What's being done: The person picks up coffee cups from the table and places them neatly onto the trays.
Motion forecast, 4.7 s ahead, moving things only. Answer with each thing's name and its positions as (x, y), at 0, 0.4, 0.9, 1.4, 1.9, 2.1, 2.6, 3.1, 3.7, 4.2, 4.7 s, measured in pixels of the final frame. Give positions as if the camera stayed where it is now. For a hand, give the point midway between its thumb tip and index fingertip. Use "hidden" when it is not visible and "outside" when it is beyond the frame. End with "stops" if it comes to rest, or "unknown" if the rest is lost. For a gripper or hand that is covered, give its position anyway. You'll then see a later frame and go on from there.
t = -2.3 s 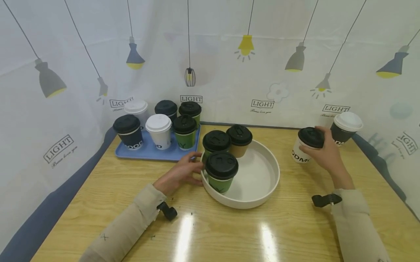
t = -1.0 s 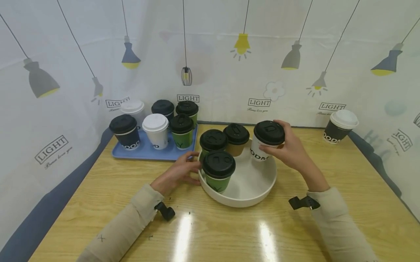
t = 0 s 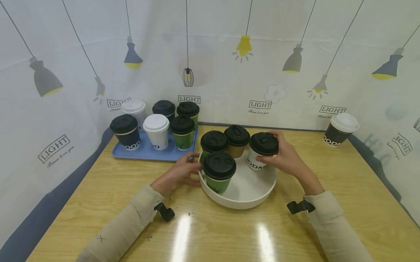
black cup with white lid: (341, 130) (341, 130) (341, 130) (341, 130) (341, 130) (341, 130) (341, 130) (339, 129) (335, 136) (319, 150) (311, 156)
right hand: (260, 145) (260, 145) (260, 145) (269, 145) (287, 141) (309, 132) (343, 129) (337, 122) (332, 130) (316, 143) (306, 145)

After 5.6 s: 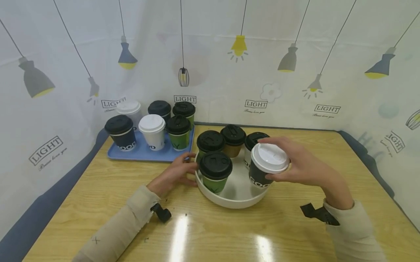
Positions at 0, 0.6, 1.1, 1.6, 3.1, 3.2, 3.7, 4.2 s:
white cup with black lid: (255, 146) (255, 146) (255, 146) (255, 146) (255, 146) (255, 146) (257, 141) (256, 127)
black cup with white lid: (266, 165) (250, 176) (249, 176) (250, 177) (250, 177) (250, 177) (250, 166) (251, 149)
round white tray: (235, 175) (235, 175) (235, 175) (235, 175) (235, 175) (235, 175) (234, 165) (235, 151)
left hand: (199, 159) (199, 158) (199, 158) (199, 158) (198, 168) (197, 169) (198, 163) (201, 156)
right hand: (262, 158) (244, 169) (244, 171) (259, 165) (267, 171) (267, 171) (266, 165) (264, 157)

